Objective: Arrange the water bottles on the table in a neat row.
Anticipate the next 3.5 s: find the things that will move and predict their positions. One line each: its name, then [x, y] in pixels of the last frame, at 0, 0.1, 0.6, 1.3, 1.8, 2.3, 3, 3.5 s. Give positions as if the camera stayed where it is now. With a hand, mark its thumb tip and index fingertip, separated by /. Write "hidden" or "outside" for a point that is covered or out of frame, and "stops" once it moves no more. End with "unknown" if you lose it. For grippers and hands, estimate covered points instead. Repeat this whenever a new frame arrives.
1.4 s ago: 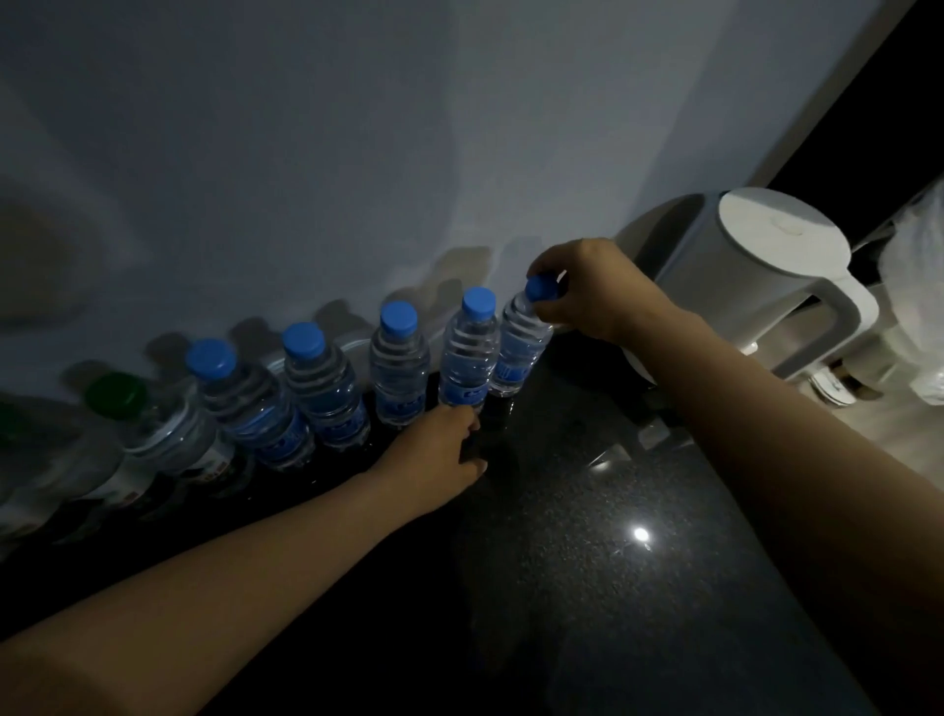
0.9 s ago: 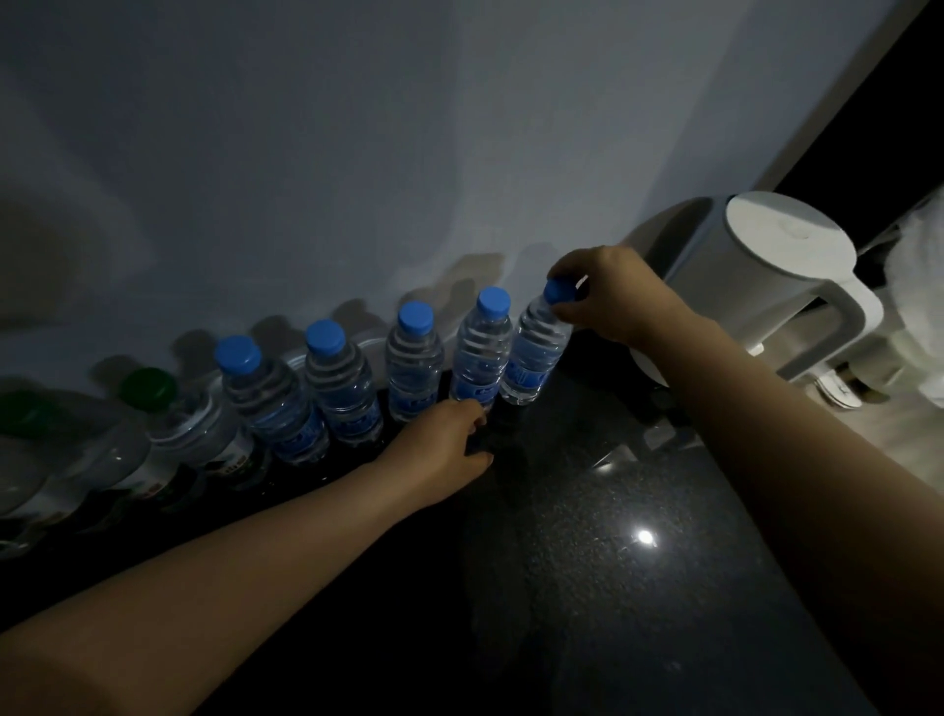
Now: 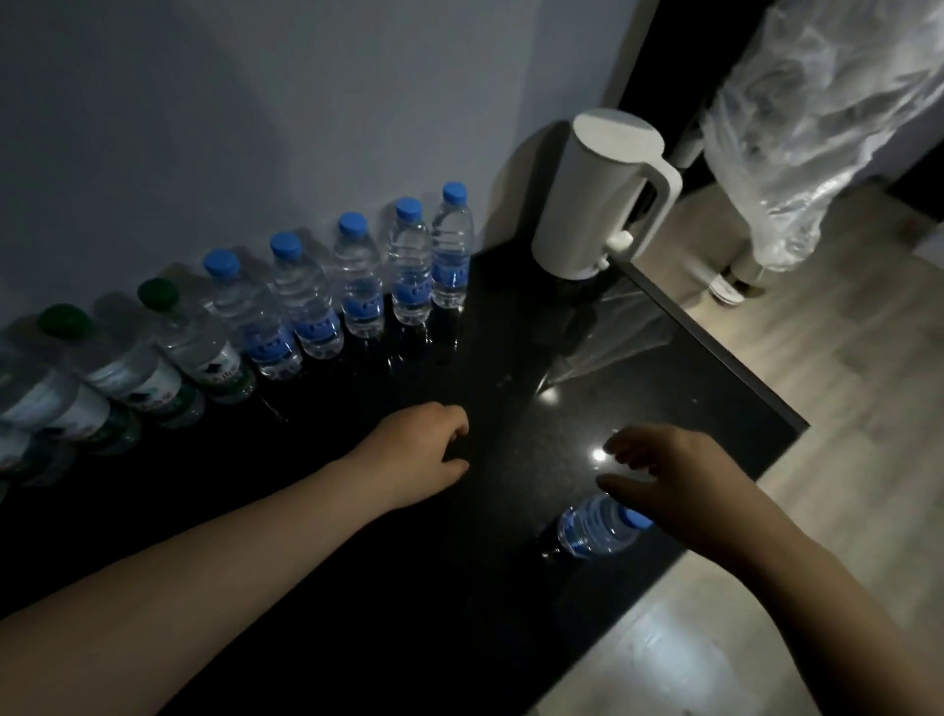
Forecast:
blue-capped water bottle: [599, 527] [599, 527] [600, 520] [534, 301] [509, 250] [490, 236] stops
left hand: [473, 463]/[474, 429] [488, 495]/[491, 460] [493, 522]/[496, 489] [441, 396]/[436, 370] [436, 328]/[430, 309] [428, 330]/[424, 312] [438, 331]/[433, 315] [419, 337]/[413, 321]
right hand: [596, 481]/[594, 448] [614, 510]/[615, 470] [617, 496]/[626, 479] [544, 277]/[544, 256] [507, 213]/[527, 212] [491, 210]/[509, 206] [501, 210]/[501, 198] [491, 212]/[490, 186]

